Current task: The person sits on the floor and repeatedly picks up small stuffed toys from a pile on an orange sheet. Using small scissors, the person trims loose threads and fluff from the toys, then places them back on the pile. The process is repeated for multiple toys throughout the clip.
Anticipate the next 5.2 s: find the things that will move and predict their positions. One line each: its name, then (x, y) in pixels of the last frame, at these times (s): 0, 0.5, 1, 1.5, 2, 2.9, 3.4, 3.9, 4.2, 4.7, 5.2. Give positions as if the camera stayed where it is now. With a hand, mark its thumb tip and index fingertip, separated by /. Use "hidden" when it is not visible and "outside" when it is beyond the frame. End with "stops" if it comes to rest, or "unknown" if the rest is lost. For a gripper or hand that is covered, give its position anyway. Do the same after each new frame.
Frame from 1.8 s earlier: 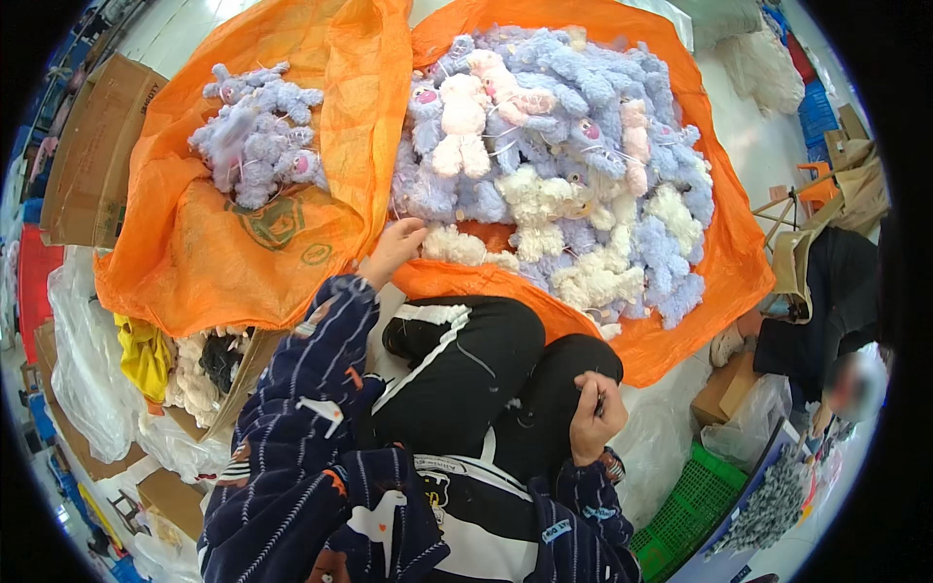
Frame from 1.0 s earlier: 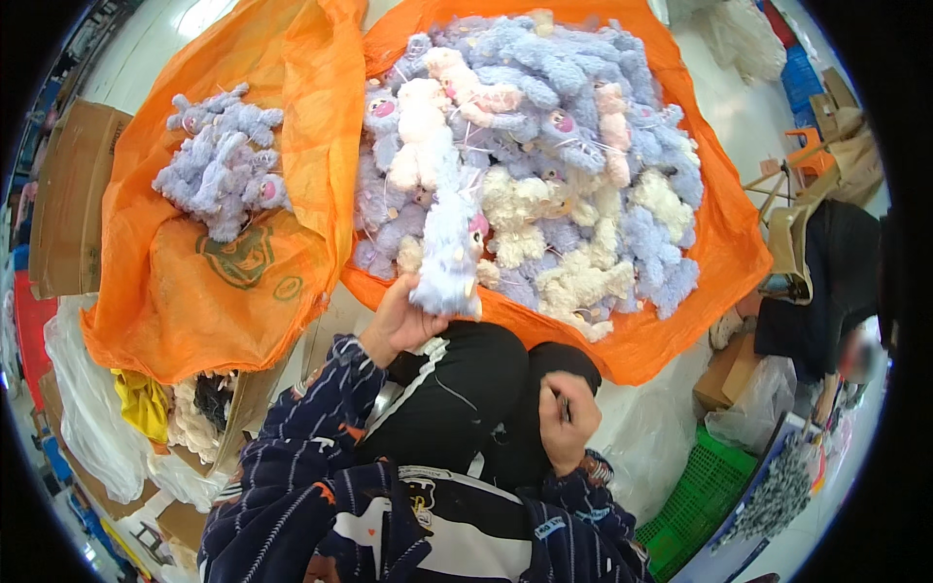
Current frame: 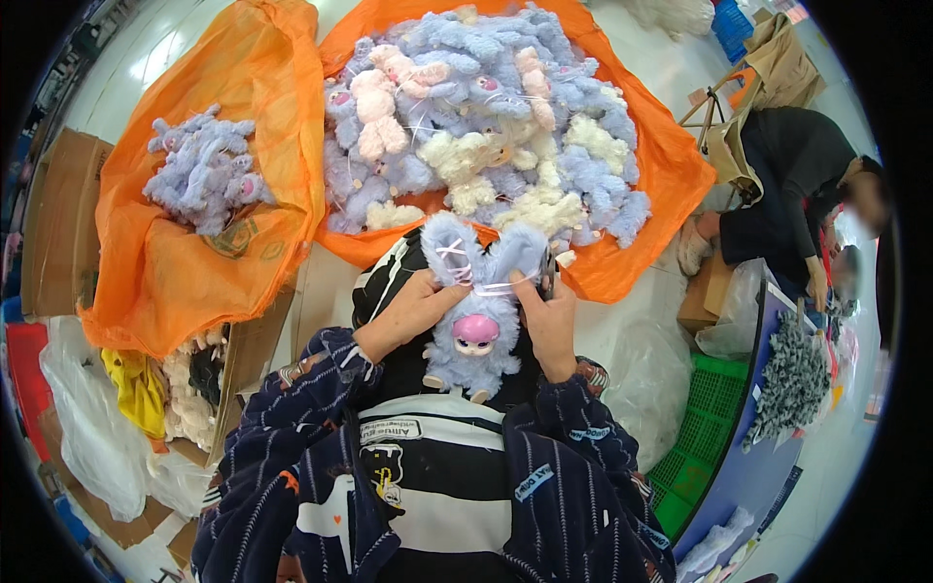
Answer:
lavender plush bunny doll: (475, 318) (473, 322) (483, 287) (481, 273) (141, 201) (176, 185) (176, 185) (176, 185) (176, 185) hidden hidden
lavender plush bunny doll: hidden hidden hidden hidden (340, 208) (343, 236) (358, 213) (411, 224) (436, 271) (468, 323) (465, 321)
small thread scissors: (550, 274) (535, 304) (521, 331) (508, 351) (563, 317) (541, 311) (529, 308) (458, 268) (478, 273) (510, 280) (540, 287)
left hand: (466, 292)/(476, 289) (443, 360)/(454, 326) (481, 340)/(489, 316) (470, 330)/(476, 311) (267, 224)/(297, 222) (353, 250)/(347, 250) (365, 228)/(363, 233) (413, 271)/(418, 273) (451, 362)/(455, 359) (458, 304)/(466, 291) (454, 280)/(462, 263)
right hand: (512, 280)/(512, 286) (508, 361)/(511, 349) (509, 324)/(515, 316) (494, 355)/(505, 340) (543, 305)/(540, 306) (537, 313)/(538, 307) (510, 299)/(508, 286) (428, 278)/(433, 242) (456, 292)/(454, 271) (496, 299)/(492, 291) (515, 283)/(512, 281)

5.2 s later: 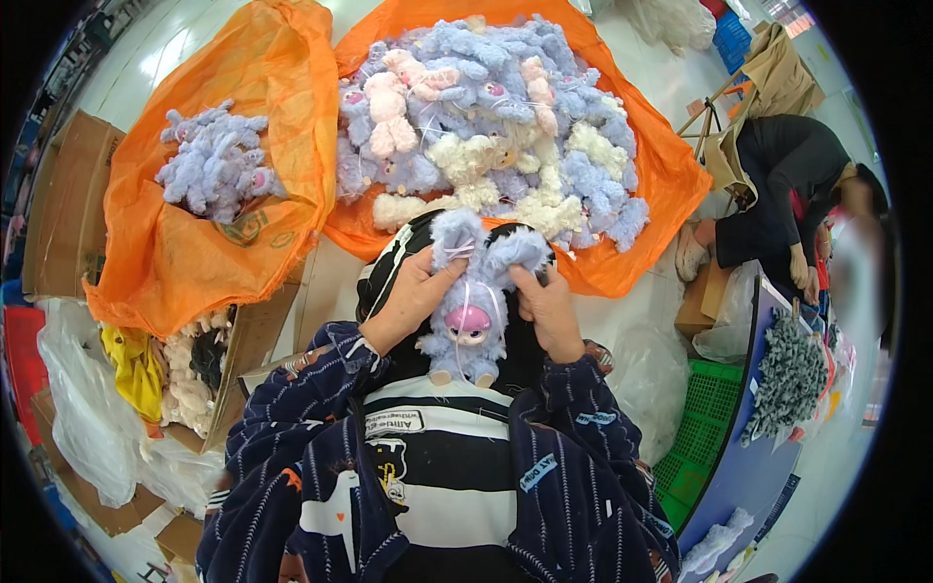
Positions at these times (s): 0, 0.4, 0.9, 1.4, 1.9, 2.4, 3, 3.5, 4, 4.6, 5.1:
lavender plush bunny doll: (471, 306) (472, 303) (472, 301) (472, 301) (474, 300) (474, 301) (474, 301) (475, 301) (478, 302) (481, 303) (503, 314)
small thread scissors: (544, 273) (497, 263) (526, 265) (491, 254) (493, 247) (493, 245) (490, 257) (490, 243) (502, 261) (513, 271) (556, 333)
left hand: (464, 261)/(471, 248) (457, 255)/(468, 247) (453, 246)/(465, 245) (455, 245)/(464, 245) (457, 240)/(467, 238) (459, 239)/(469, 239) (460, 241)/(469, 240) (464, 244)/(472, 240) (471, 260)/(477, 248) (472, 271)/(479, 254) (474, 375)/(484, 348)
right hand: (521, 268)/(517, 268) (483, 263)/(492, 252) (506, 261)/(507, 253) (491, 269)/(499, 249) (497, 260)/(504, 244) (496, 259)/(504, 242) (496, 267)/(500, 250) (493, 256)/(500, 241) (505, 271)/(507, 260) (513, 279)/(519, 265) (527, 341)/(531, 338)

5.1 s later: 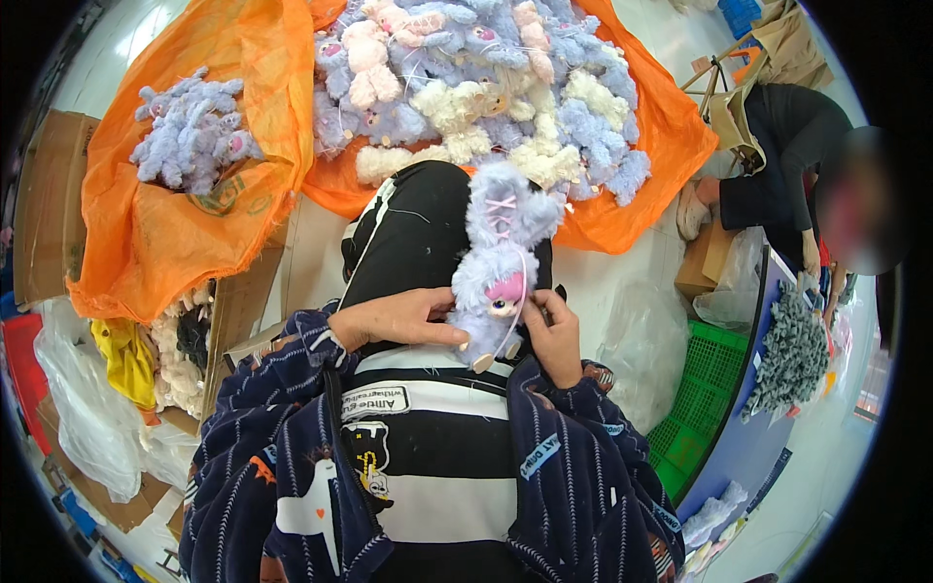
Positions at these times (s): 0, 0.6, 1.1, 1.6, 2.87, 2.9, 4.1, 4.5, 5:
lavender plush bunny doll: (496, 274) (474, 216) (446, 190) (432, 183) (132, 188) (138, 185) (209, 49) stops
lavender plush bunny doll: hidden hidden hidden hidden (327, 118) (327, 118) (363, 117) (455, 201) (484, 284)
small thread scissors: (554, 296) (537, 269) (490, 279) (481, 263) (546, 220) (546, 219) (518, 218) hidden hidden
left hand: (464, 346)/(475, 313) (467, 280)/(473, 249) (446, 252)/(450, 221) (438, 242)/(446, 220) (272, 155)/(292, 145) (304, 157)/(317, 150) (327, 124)/(350, 117) (364, 190)/(417, 217) (461, 341)/(475, 284)
right hand: (522, 305)/(526, 300) (520, 266)/(506, 261) (471, 277)/(486, 271) (472, 272)/(479, 253) (536, 229)/(534, 218) (539, 227)/(537, 217) (494, 210)/(498, 195) (486, 228)/(495, 205) (515, 229)/(509, 214)

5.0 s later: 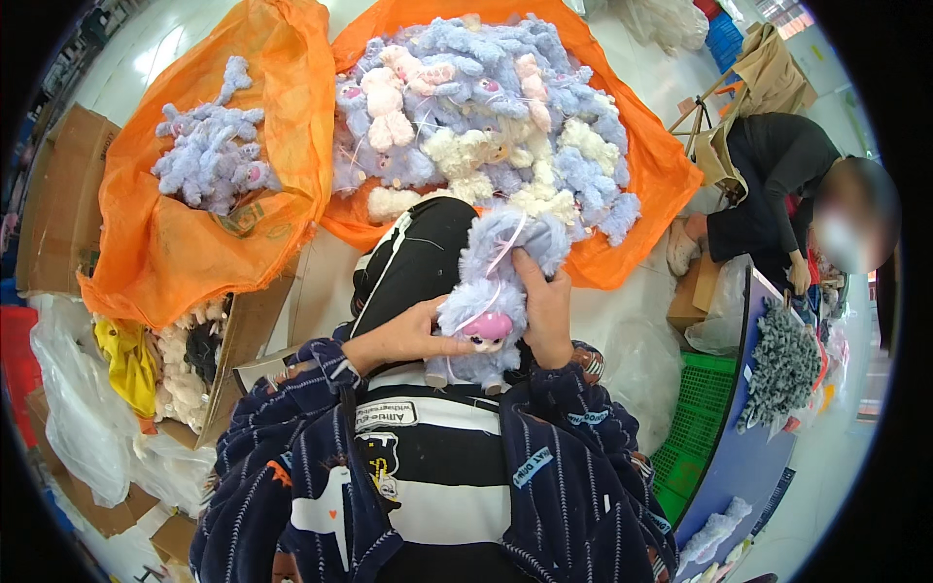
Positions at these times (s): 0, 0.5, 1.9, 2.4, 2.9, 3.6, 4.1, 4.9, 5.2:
lavender plush bunny doll: (491, 303) (470, 298) (457, 248) (451, 235) (455, 213) (425, 232) (160, 181) (185, 168) (185, 168)
lavender plush bunny doll: hidden hidden hidden hidden hidden hidden (338, 156) (342, 177) (376, 175)
small thread scissors: hidden hidden (529, 281) (499, 300) (497, 289) (488, 284) (541, 269) (560, 261) (534, 259)
left hand: (471, 353)/(482, 306) (464, 244)/(467, 238) (452, 296)/(451, 260) (451, 289)/(446, 253) (442, 266)/(436, 232) (440, 266)/(416, 223) (286, 177)/(298, 165) (361, 178)/(361, 183) (366, 183)/(366, 187)
right hand: (518, 254)/(513, 243) (489, 269)/(493, 255) (496, 295)/(492, 278) (482, 304)/(497, 296) (472, 297)/(477, 287) (462, 298)/(475, 266) (524, 257)/(516, 252) (539, 247)/(534, 258) (516, 249)/(513, 249)

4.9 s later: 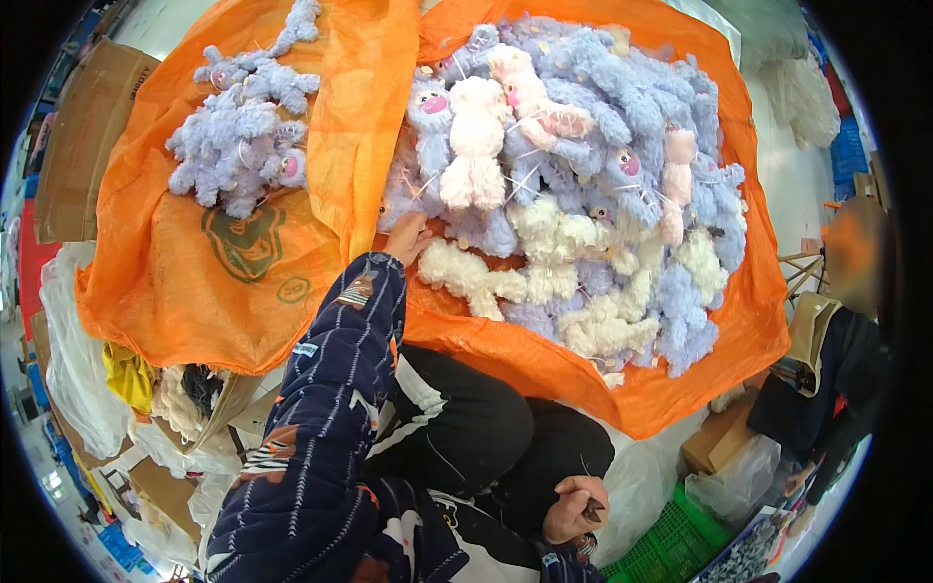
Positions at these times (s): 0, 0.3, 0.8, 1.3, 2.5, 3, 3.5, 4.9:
lavender plush bunny doll: (401, 204) (435, 257) (479, 433) (507, 435) (515, 446) (523, 439) (520, 479) (489, 458)
small thread scissors: (592, 510) (569, 492) (497, 514) (499, 526) (518, 518) (528, 508) (586, 527) (517, 531)
left hand: (423, 215)/(423, 217) (418, 269)/(418, 271) (431, 523)/(435, 521) (469, 486)/(485, 462) (478, 498)/(499, 460) (481, 496)/(500, 459) (476, 529)/(509, 479) (462, 519)/(480, 480)
right hand: (581, 486)/(572, 482) (558, 472)/(556, 467) (493, 507)/(493, 500) (495, 523)/(492, 521) (501, 513)/(521, 517) (510, 501)/(517, 500) (563, 520)/(570, 514) (499, 529)/(506, 513)

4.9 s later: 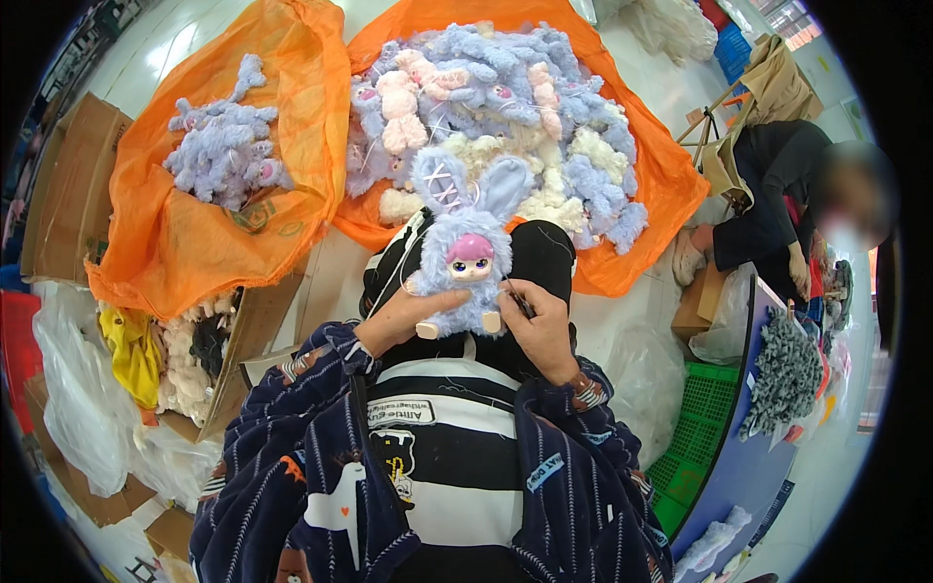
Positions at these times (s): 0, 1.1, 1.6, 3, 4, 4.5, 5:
lavender plush bunny doll: (466, 251) (474, 251) (476, 252) (478, 252) (458, 246) (135, 183) (167, 191)
small thread scissors: (519, 302) (487, 282) (486, 283) (487, 287) (509, 307) (549, 301) (578, 291)
left hand: (465, 294)/(468, 270) (459, 289)/(470, 276) (460, 289)/(473, 278) (462, 287)/(473, 277) (453, 285)/(459, 260) (245, 197)/(273, 175) (399, 265)/(394, 268)
right hand: (502, 300)/(501, 290) (501, 299)/(502, 275) (504, 300)/(502, 277) (495, 300)/(502, 286) (494, 313)/(501, 309) (532, 289)/(533, 285) (571, 282)/(567, 278)

